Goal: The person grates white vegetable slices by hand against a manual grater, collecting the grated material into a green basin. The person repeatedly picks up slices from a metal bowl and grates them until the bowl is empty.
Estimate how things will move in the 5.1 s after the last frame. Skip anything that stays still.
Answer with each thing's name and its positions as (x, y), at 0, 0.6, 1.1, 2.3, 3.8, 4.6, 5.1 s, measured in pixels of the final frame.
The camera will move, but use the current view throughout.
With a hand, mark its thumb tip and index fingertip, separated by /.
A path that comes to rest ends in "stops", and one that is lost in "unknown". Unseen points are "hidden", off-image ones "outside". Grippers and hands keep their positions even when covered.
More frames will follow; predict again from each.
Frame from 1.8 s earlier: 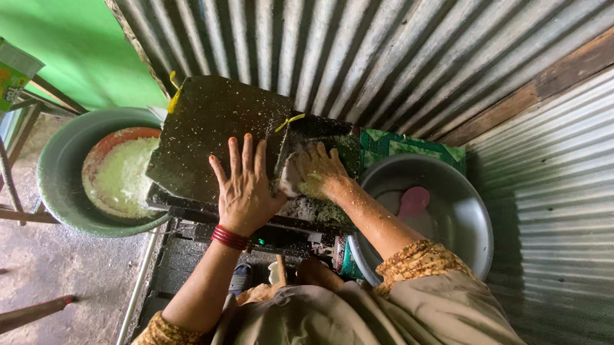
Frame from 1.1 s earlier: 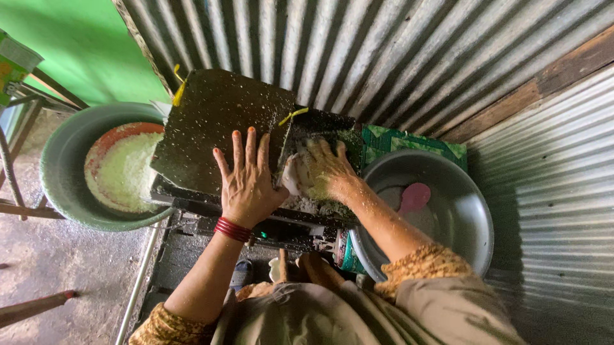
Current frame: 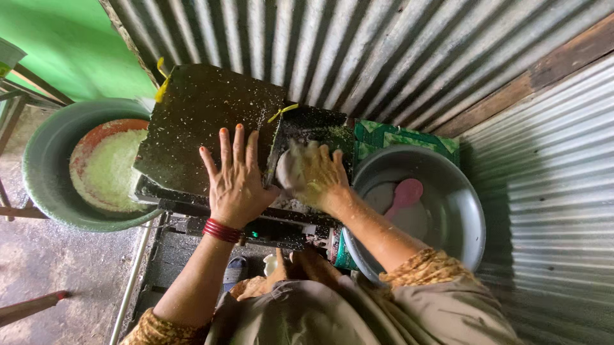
white vegetable chunk: (289, 170) (285, 175) (287, 177) (288, 174) (288, 175) (284, 177) (294, 158)
right hand: (287, 191)/(298, 146) (285, 179)/(286, 147) (288, 196)/(292, 156) (289, 191)/(298, 143) (288, 188)/(293, 145) (293, 185)/(288, 159) (294, 172)/(306, 130)

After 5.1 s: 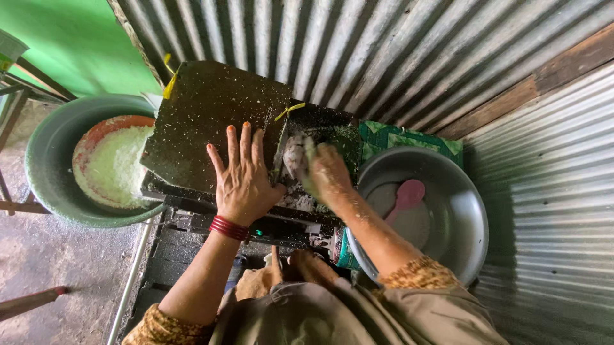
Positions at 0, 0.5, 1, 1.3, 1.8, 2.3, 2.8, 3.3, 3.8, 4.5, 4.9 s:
white vegetable chunk: (296, 156) (303, 165) (289, 170) (287, 170) (286, 169) (291, 171) (288, 169) (293, 165) (292, 162) (295, 154) (295, 150)
right hand: (295, 171)/(308, 129) (315, 161)/(301, 148) (300, 178)/(299, 159) (300, 178)/(296, 163) (296, 178)/(294, 162) (297, 173)/(302, 165) (293, 172)/(289, 164) (299, 167)/(298, 153) (299, 163)/(298, 143) (306, 152)/(303, 142) (304, 148)/(302, 145)

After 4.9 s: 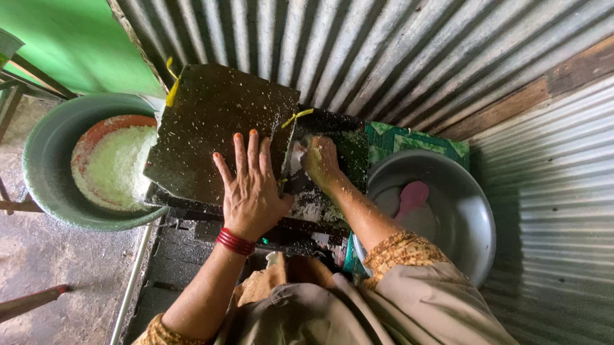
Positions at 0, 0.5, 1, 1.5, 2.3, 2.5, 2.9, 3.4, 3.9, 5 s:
white vegetable chunk: (298, 155) (297, 155) (301, 168) (290, 183) (290, 184) (290, 183) (287, 182) (288, 182) hidden hidden
left hand: (289, 198)/(261, 138) (289, 197)/(263, 136) (287, 198)/(262, 138) (293, 191)/(261, 137) (290, 191)/(263, 137) (292, 187)/(263, 137) (288, 192)/(263, 135) (293, 193)/(263, 135) (287, 175)/(258, 127) (236, 236)/(223, 218)
right hand: (307, 153)/(305, 151) (302, 151)/(303, 149) (307, 168)/(308, 159) (296, 183)/(298, 179) (298, 182)/(297, 180) (298, 184)/(298, 181) (300, 186)/(292, 180) (295, 183)/(287, 176) (318, 172)/(315, 162) (290, 218)/(292, 195)

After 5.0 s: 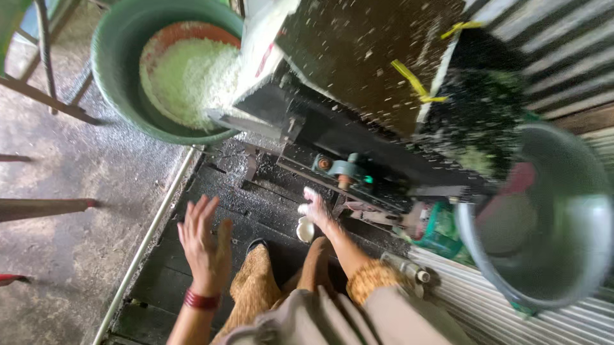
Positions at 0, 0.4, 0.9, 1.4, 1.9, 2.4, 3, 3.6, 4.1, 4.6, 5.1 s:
curved white vegetable slice: (305, 229) (305, 229) (329, 294) (313, 305) outside (379, 138) (333, 148) (325, 152) (322, 160) (324, 161) (322, 171)
left hand: (231, 219)/(220, 197) (270, 274)/(257, 251) (258, 300)/(252, 289) (272, 310)/(257, 276) (266, 226)/(245, 201) (282, 108)/(254, 67) (260, 121)/(231, 76) (258, 131)/(227, 84) (259, 130)/(229, 83) (260, 128)/(229, 82) (255, 126)/(226, 80)
right hand: (298, 203)/(304, 180) (302, 185)/(318, 164) (332, 268)/(328, 249) (333, 296)/(330, 281) (338, 305)/(335, 294) (391, 113)/(391, 104) (346, 141)/(342, 126) (342, 133)/(344, 128) (342, 142)/(345, 118) (342, 144)/(341, 126) (333, 147)/(349, 148)

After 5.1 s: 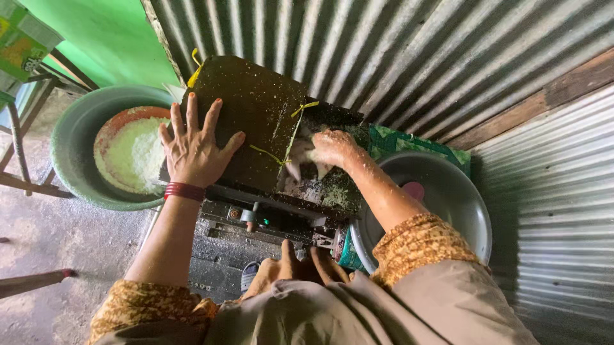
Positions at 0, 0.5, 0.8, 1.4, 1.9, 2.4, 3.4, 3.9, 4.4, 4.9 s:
right hand: (311, 158)/(325, 159) (309, 161)/(308, 146) (298, 167)/(313, 134) (304, 163)/(308, 130) (305, 166)/(304, 155) (291, 164)/(295, 149) (287, 174)/(294, 153) (300, 181)/(300, 142) (313, 174)/(299, 150) (298, 168)/(308, 139)

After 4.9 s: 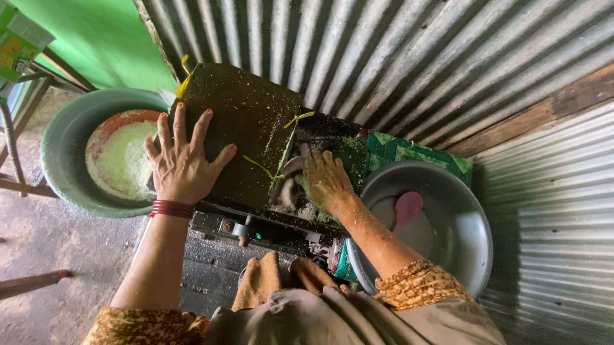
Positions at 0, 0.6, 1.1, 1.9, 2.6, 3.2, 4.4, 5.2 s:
curved white vegetable slice: (293, 174) (289, 180) (288, 182) (304, 169) (287, 191) (283, 188) (290, 174) (295, 178)
right hand: (297, 176)/(307, 146) (290, 187)/(300, 152) (296, 189)/(299, 155) (310, 181)/(319, 157) (311, 197)/(300, 171) (295, 200)/(295, 172) (291, 187)/(297, 162) (300, 183)/(300, 171)

